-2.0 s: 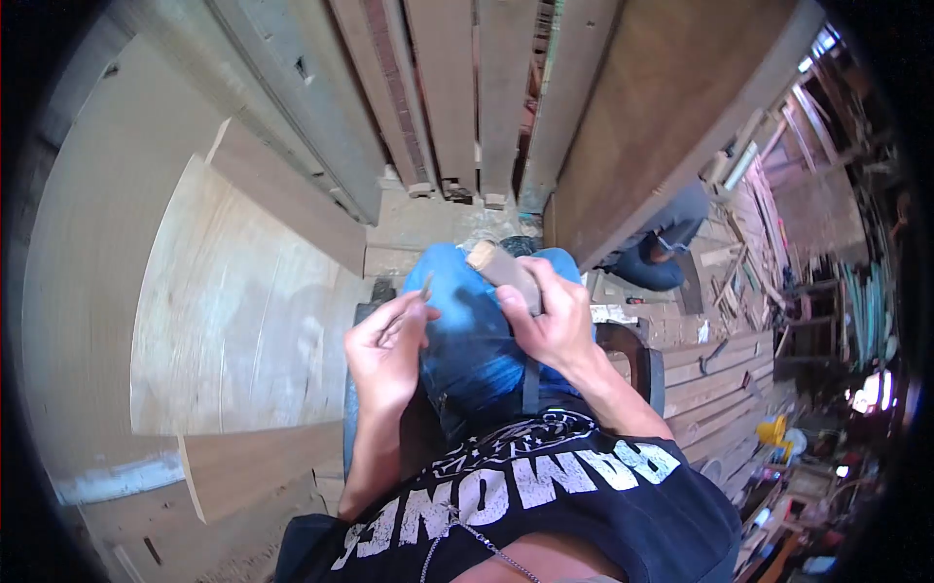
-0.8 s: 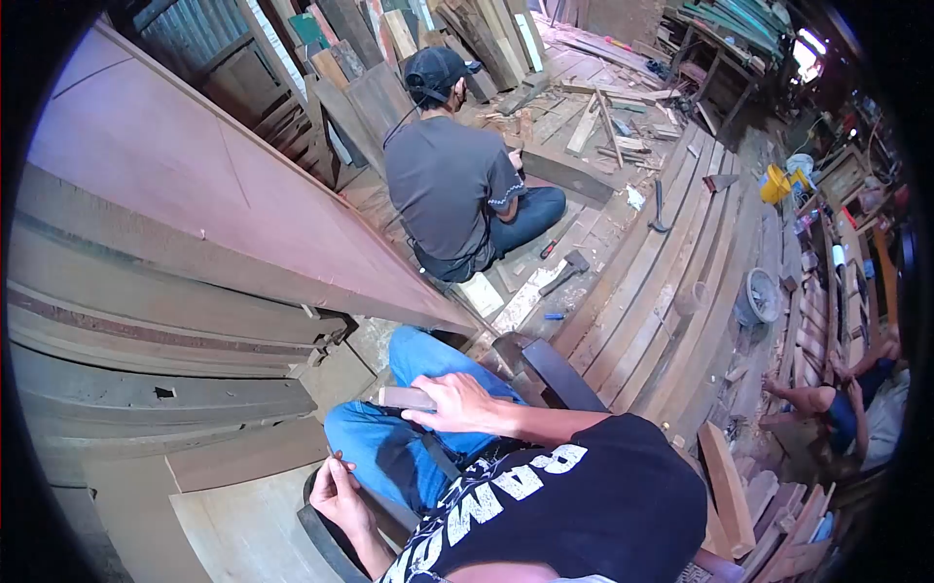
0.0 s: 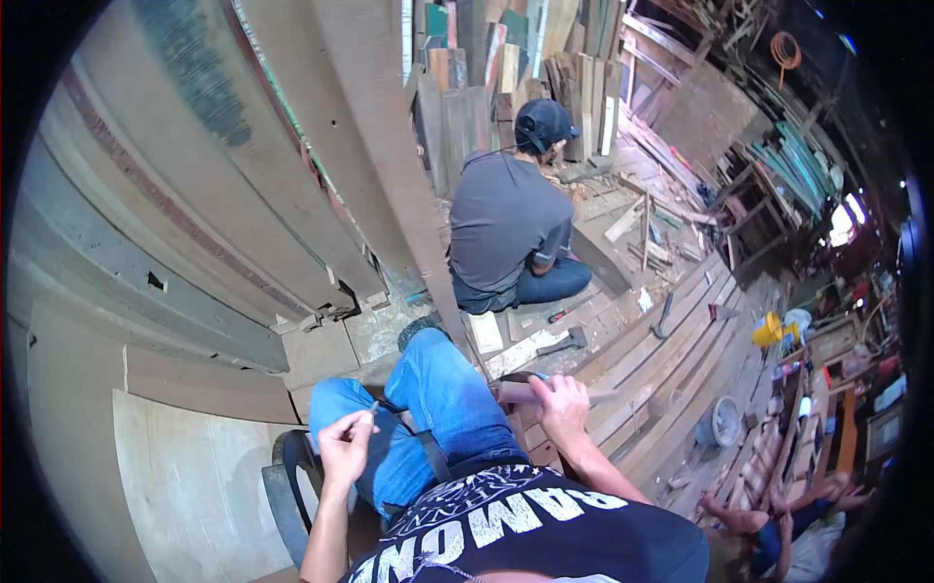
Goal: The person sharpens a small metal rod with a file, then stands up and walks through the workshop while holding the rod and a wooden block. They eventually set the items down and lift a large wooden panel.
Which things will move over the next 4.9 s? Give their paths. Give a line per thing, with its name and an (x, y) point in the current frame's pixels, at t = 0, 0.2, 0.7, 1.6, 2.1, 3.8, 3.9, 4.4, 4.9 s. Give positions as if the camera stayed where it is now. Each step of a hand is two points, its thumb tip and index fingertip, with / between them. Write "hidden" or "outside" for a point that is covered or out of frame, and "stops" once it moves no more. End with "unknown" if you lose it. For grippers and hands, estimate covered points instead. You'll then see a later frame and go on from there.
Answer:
small metal rod: (368, 415) (374, 416) (307, 421) (215, 437) (219, 441) (197, 463) (198, 460) (202, 455) (194, 446)
sandpaper-wrapped wooden block: (534, 394) (547, 410) (554, 408) (553, 399) (548, 396) (298, 465) (301, 463) (276, 447) (250, 429)
left hand: (368, 418)/(373, 415) (374, 415)/(377, 412) (302, 421)/(309, 414) (206, 437)/(221, 426) (208, 440)/(223, 428) (183, 458)/(196, 445) (186, 457)/(199, 445) stops
right hand: (536, 402)/(528, 382) (550, 416)/(546, 396) (548, 416)/(553, 393) (548, 411)/(563, 397) (547, 411)/(563, 396) (255, 484)/(258, 470) (258, 482)/(263, 471) (257, 478)/(261, 466) (236, 440)/(245, 423)

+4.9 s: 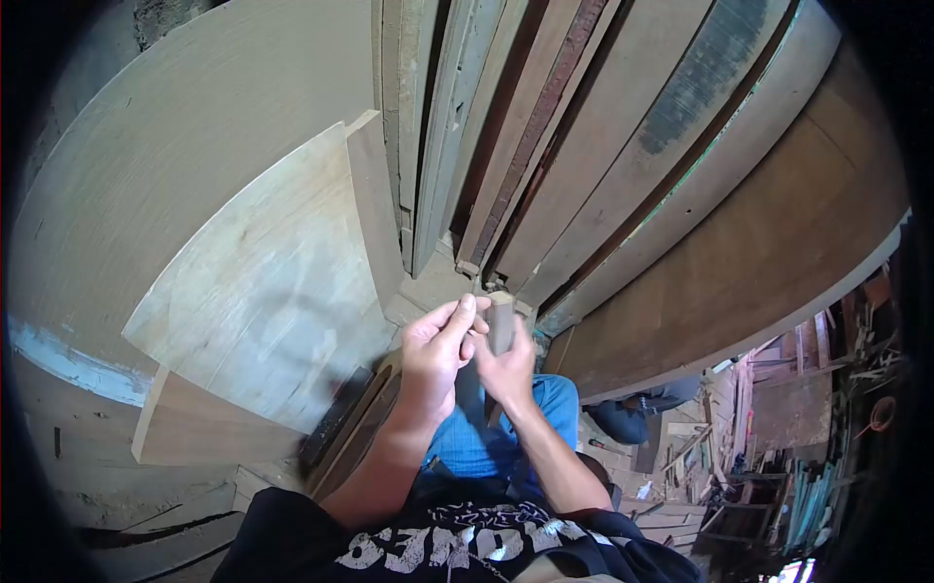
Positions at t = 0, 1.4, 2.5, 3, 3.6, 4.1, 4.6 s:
sandpaper-wrapped wooden block: (501, 332) (470, 439) stops
right hand: (476, 325)/(493, 320) (440, 373)/(428, 383) (438, 374)/(429, 380) stops

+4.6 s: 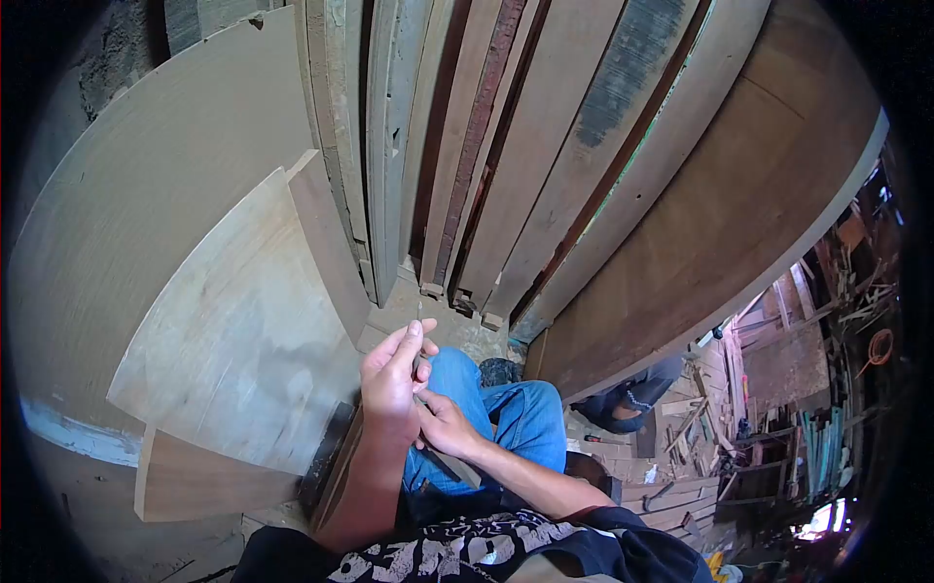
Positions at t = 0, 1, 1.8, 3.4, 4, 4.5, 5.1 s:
small metal rod: (419, 324) (556, 387) hidden hidden (589, 388) (643, 381) (657, 374)
sandpaper-wrapped wooden block: (448, 459) (584, 419) (589, 423) (596, 415) (600, 413) (672, 393) (680, 354)
left hand: (411, 323)/(429, 322) (559, 390)/(558, 391) unknown
right hand: (408, 402)/(397, 402) (588, 404)/(570, 417) (593, 408)/(578, 421) (601, 405)/(584, 418) (607, 406)/(590, 414) (672, 399)/(665, 379) (673, 356)/(680, 338)

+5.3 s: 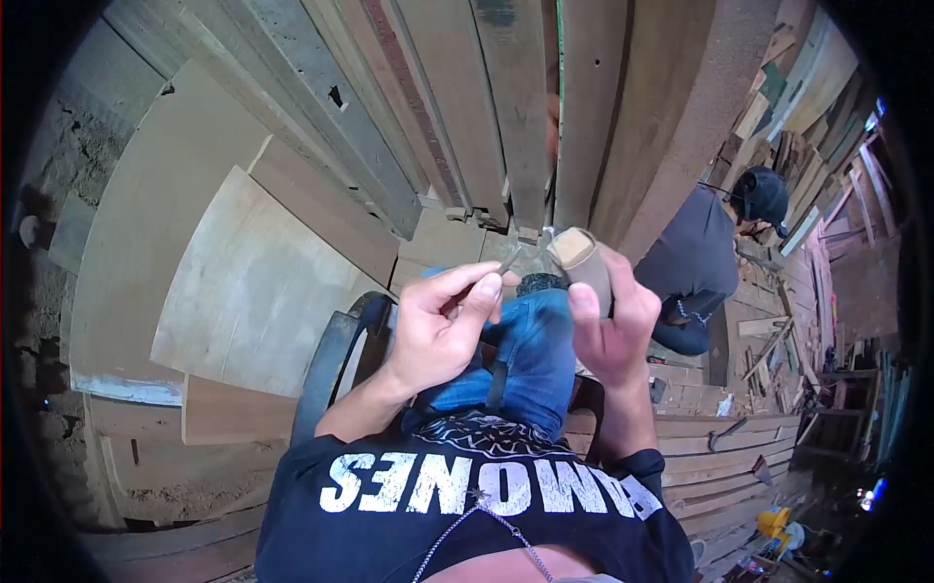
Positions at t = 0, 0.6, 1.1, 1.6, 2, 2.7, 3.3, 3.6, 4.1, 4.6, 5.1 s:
small metal rod: (501, 268) (500, 273) (471, 293) (513, 263) (515, 276) (516, 277) (521, 288) (528, 287) (520, 271) (519, 272) (528, 280)
sandpaper-wrapped wooden block: (584, 271) (590, 236) (536, 268) (568, 275) (571, 241) (572, 276) (599, 280) (589, 297) (598, 276) (577, 233) (591, 285)
left hand: (496, 283)/(512, 275) (496, 282)/(510, 284) (500, 276)/(512, 281) (507, 276)/(518, 293) (507, 284)/(516, 282) (509, 297)/(519, 289) (514, 305)/(524, 299) (519, 305)/(530, 298) (509, 287)/(523, 284) (506, 281)/(520, 310) (512, 292)/(524, 328)
right hand: (573, 276)/(591, 241) (566, 245)/(592, 215) (514, 287)/(552, 238) (538, 297)/(584, 239) (547, 264)/(583, 223) (543, 293)/(591, 236) (568, 308)/(604, 245) (555, 331)/(597, 254) (562, 302)/(607, 237) (549, 259)/(592, 208) (549, 320)/(594, 241)

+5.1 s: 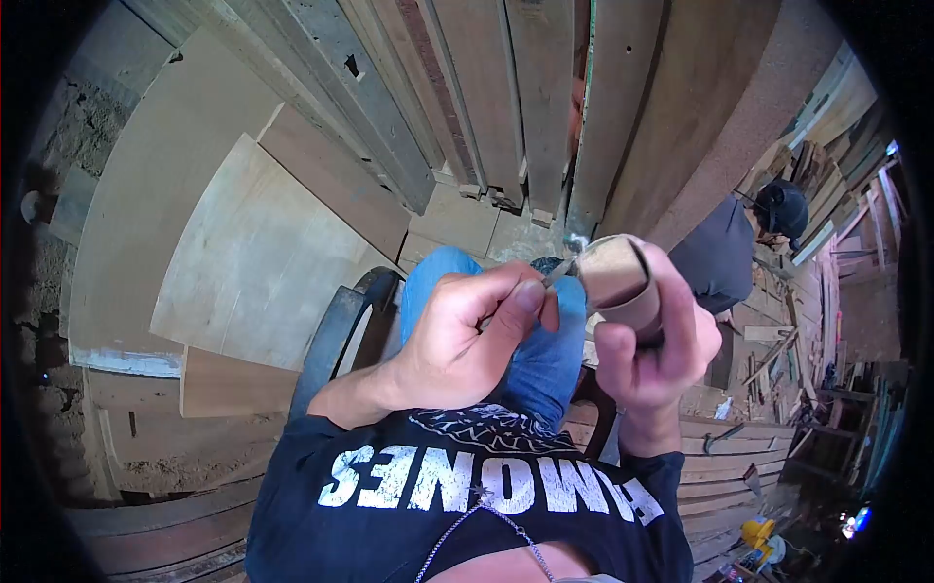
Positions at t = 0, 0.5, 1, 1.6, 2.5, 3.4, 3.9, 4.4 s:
small metal rod: (553, 275) (553, 278) (547, 294) (548, 298) hidden (530, 307) (544, 286) (541, 273)
sandpaper-wrapped wooden block: (623, 289) (648, 266) (601, 307) (639, 239) (592, 294) (613, 263) (621, 287) (586, 272)
left hand: (536, 288)/(545, 327) (533, 292)/(537, 330) (539, 296)/(546, 342) (537, 302)/(528, 362) (532, 288)/(540, 348) (502, 296)/(489, 373) (519, 281)/(531, 356) (524, 268)/(524, 337)
right hand: (576, 323)/(630, 240) (610, 285)/(660, 225) (563, 347)/(623, 257) (615, 247)/(647, 205) (552, 335)/(602, 251) (581, 287)/(617, 228) (580, 325)/(617, 249) (548, 302)/(596, 235)

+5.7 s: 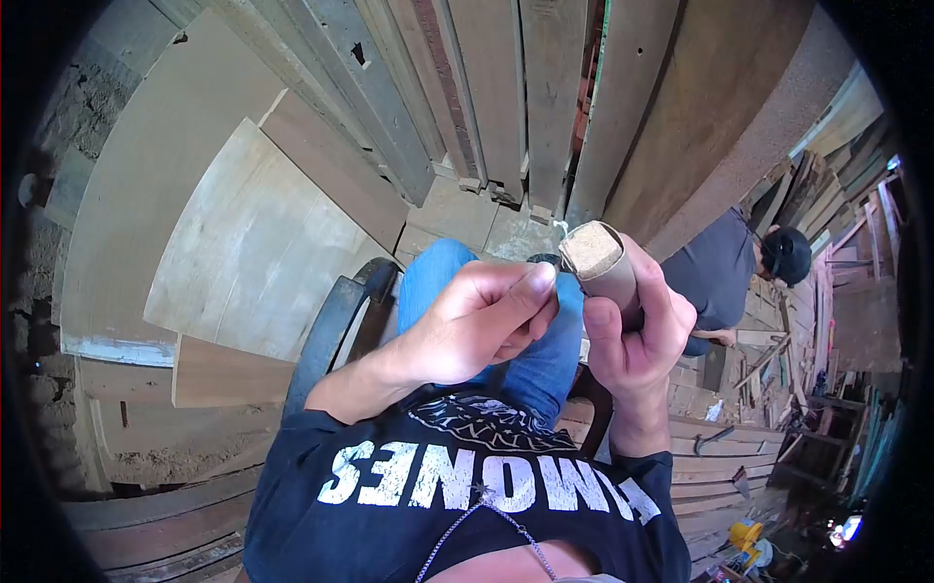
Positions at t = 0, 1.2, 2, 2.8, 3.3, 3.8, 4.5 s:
small metal rod: (558, 268) hidden hidden (583, 277) (561, 258) (557, 255) (550, 252)
sandpaper-wrapped wooden block: (603, 268) (604, 242) (613, 246) (613, 245) (631, 262) (605, 254) (621, 254)
left hand: (541, 264)/(531, 333) (566, 295)/(551, 333) (567, 289)/(550, 326) (566, 274)/(547, 320) (549, 258)/(535, 320) (551, 258)/(534, 322) (525, 234)/(498, 318)
right hand: (573, 299)/(608, 236) (577, 264)/(614, 215) (587, 272)/(621, 222) (594, 271)/(623, 223) (617, 284)/(633, 235) (582, 273)/(619, 219) (595, 289)/(622, 227)

